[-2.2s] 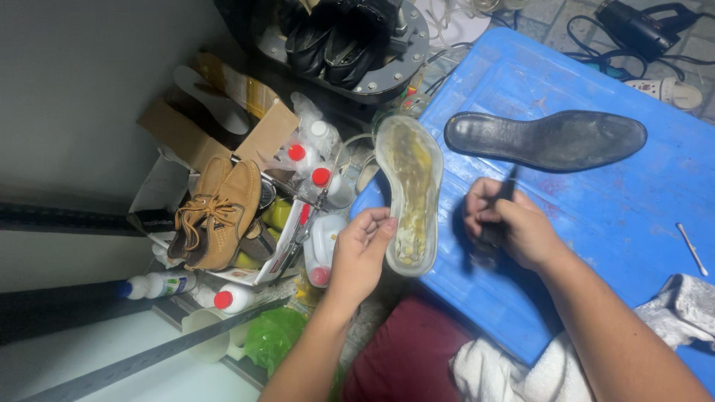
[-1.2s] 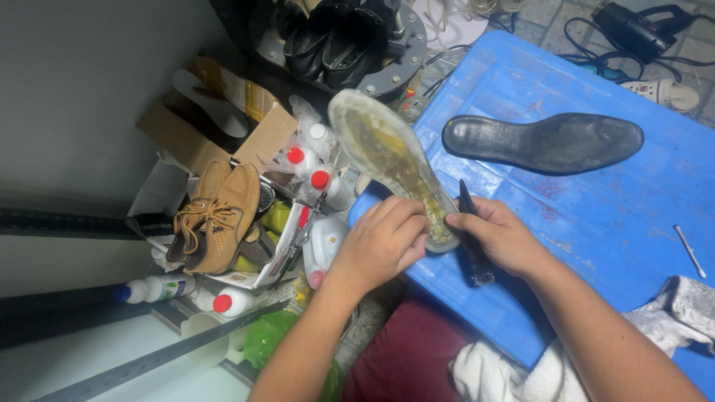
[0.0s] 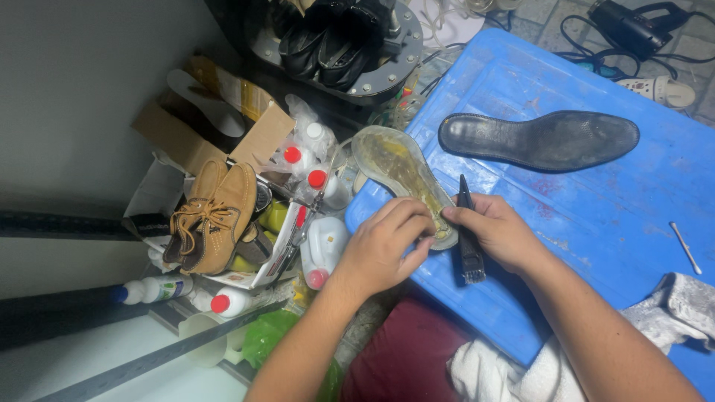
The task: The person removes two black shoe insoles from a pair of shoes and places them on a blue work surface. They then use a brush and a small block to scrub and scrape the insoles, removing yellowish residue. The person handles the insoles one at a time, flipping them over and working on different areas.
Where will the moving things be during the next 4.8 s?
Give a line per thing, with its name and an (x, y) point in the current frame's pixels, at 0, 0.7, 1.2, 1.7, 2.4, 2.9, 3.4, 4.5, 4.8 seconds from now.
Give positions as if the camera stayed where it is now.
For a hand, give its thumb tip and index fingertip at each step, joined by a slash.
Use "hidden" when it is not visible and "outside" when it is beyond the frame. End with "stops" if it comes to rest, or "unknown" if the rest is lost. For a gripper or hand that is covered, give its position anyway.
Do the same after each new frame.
black insole with brownish residue: (406, 180) (406, 170) (403, 177) (387, 186) (461, 89) (517, 83) (651, 154) (612, 153) (612, 153)
black insole with bright yellow residue: (540, 140) (540, 140) (540, 140) (540, 140) (540, 140) (540, 140) (551, 135) (431, 212) (431, 204)
black brush with pointed handle: (468, 231) (465, 238) (467, 238) (469, 227) (526, 192) (555, 194) (645, 252) (511, 182) (456, 221)
left hand: (429, 245)/(426, 229) (429, 235)/(424, 226) (400, 213)/(396, 209) (446, 276)/(436, 215) (454, 273)/(444, 219) (448, 224)/(421, 157) (492, 169)/(501, 113) (403, 257)/(398, 229) (444, 264)/(437, 223)
right hand: (449, 210)/(443, 220) (445, 236)/(428, 215) (445, 238)/(430, 218) (449, 217)/(439, 209) (513, 176)/(511, 159) (551, 170)/(553, 151) (657, 223)/(660, 207) (500, 178)/(493, 165) (457, 233)/(441, 201)

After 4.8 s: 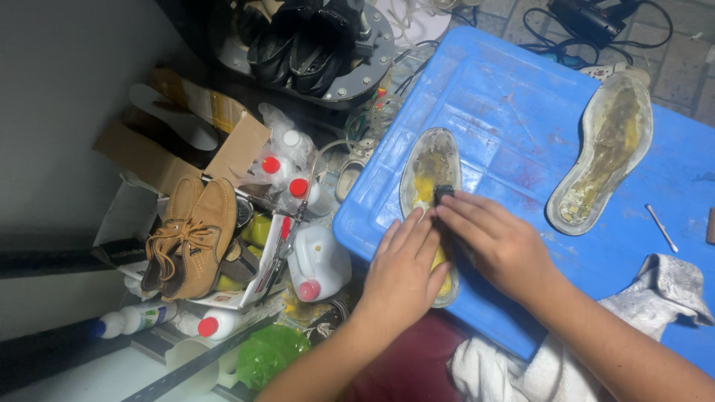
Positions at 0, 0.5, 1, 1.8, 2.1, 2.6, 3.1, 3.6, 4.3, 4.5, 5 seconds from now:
black brush with pointed handle: (459, 224) (450, 206) (434, 213) (447, 174) (448, 175) (471, 160) (455, 218) (453, 200) (448, 221) (449, 216) (447, 226)
right hand: (461, 236)/(444, 205) (451, 208)/(434, 176) (438, 210)/(420, 185) (449, 184)/(434, 153) (449, 179)/(432, 150) (459, 160)/(443, 142) (459, 214)/(441, 188) (456, 210)/(438, 185) (458, 233)/(432, 213) (455, 226)/(434, 204) (460, 244)/(431, 218)

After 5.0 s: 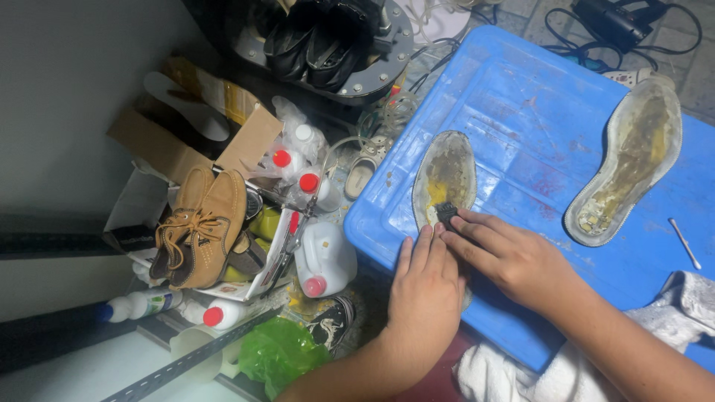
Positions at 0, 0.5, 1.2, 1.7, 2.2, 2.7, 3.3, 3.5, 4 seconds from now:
black brush with pointed handle: (461, 236) (456, 221) (462, 232) (461, 222) (458, 225) (461, 232) (457, 221) (463, 236) (455, 222)
left hand: (463, 281)/(445, 239) (464, 278)/(447, 242) (460, 275)/(449, 244) (460, 273)/(450, 244) (457, 275)/(447, 246) (455, 276)/(444, 247) (464, 268)/(453, 244) (461, 271)/(451, 249) (465, 266)/(453, 252)
right hand: (473, 255)/(445, 227) (462, 235)/(441, 209) (468, 245)/(445, 218) (464, 234)/(445, 207) (465, 240)/(444, 213) (465, 248)/(446, 221) (461, 233)/(444, 206) (465, 244)/(447, 220) (456, 230)/(442, 206)

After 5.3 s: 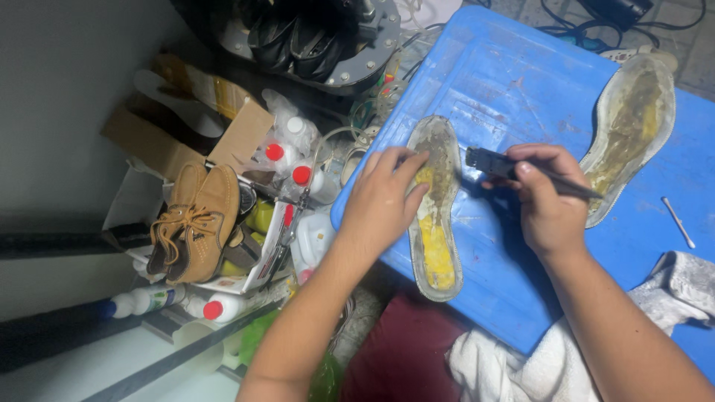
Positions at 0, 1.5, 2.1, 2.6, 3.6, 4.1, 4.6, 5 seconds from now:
black insole with bright yellow residue: (432, 208) (434, 210) (431, 212) (413, 212) (427, 217) (438, 233) (441, 246) (443, 234)
black brush with pointed handle: (527, 173) (501, 197) (497, 198) (498, 199) (492, 206) (493, 208) (491, 211) (495, 200)
left hand: (426, 188)/(426, 156) (426, 175)/(425, 158) (440, 167)/(446, 158) (419, 164)/(415, 153) (412, 168)/(412, 162) (464, 179)/(465, 139) (455, 149)/(455, 151) (431, 128)/(442, 137)
right hand: (522, 165)/(518, 154) (499, 176)/(476, 181) (494, 179)/(473, 186) (495, 180)/(472, 185) (473, 187)/(466, 187) (475, 198)/(456, 175) (471, 205)/(450, 188) (476, 192)/(457, 170)

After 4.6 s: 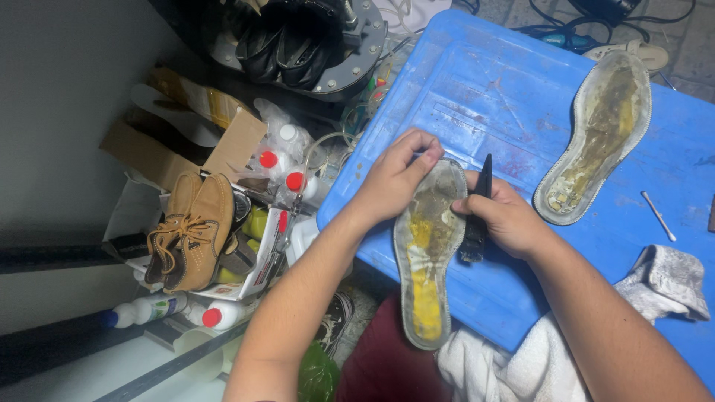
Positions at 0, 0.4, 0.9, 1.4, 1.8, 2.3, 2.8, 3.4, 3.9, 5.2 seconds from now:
black insole with bright yellow residue: (428, 248) (430, 236) (442, 174) (444, 161) (447, 163) (456, 154) (385, 159) (375, 173) stops
black brush with pointed handle: (478, 212) (481, 201) (507, 181) (474, 207) (478, 207) (484, 200) (467, 224) stops
left hand: (438, 152)/(439, 153) (415, 131)/(428, 140) (396, 207)/(390, 178) (408, 205)/(412, 177) (416, 210)/(428, 187) (405, 222)/(411, 205) (410, 219)/(402, 199) (426, 219)/(426, 204) (428, 207)/(417, 200) (429, 215)/(417, 205)
right hand: (458, 206)/(438, 190) (461, 194)/(443, 172) (497, 157)/(487, 138) (456, 195)/(442, 194) (458, 194)/(444, 192) (464, 181)/(461, 187) (447, 213)/(438, 216) (444, 216)/(444, 216) (443, 217)/(448, 220) (444, 214)/(440, 217)

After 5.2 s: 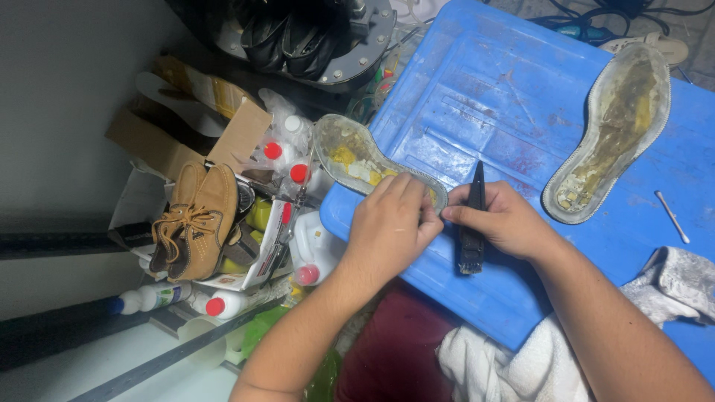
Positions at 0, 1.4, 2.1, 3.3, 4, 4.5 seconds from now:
black insole with bright yellow residue: (374, 170) (373, 170) (390, 176) (404, 182) stops
black brush with pointed handle: (474, 220) (470, 221) (496, 240) (489, 197) stops
left hand: (433, 213)/(420, 203) (425, 214)/(414, 205) (452, 231)/(452, 214) (449, 247)/(440, 233) (440, 264)/(438, 245) (448, 255)/(449, 233)
right hand: (448, 213)/(445, 215) (446, 212)/(442, 218) (471, 227)/(464, 238) (463, 259)/(460, 239) (456, 260)/(461, 239) (465, 240)/(471, 227)

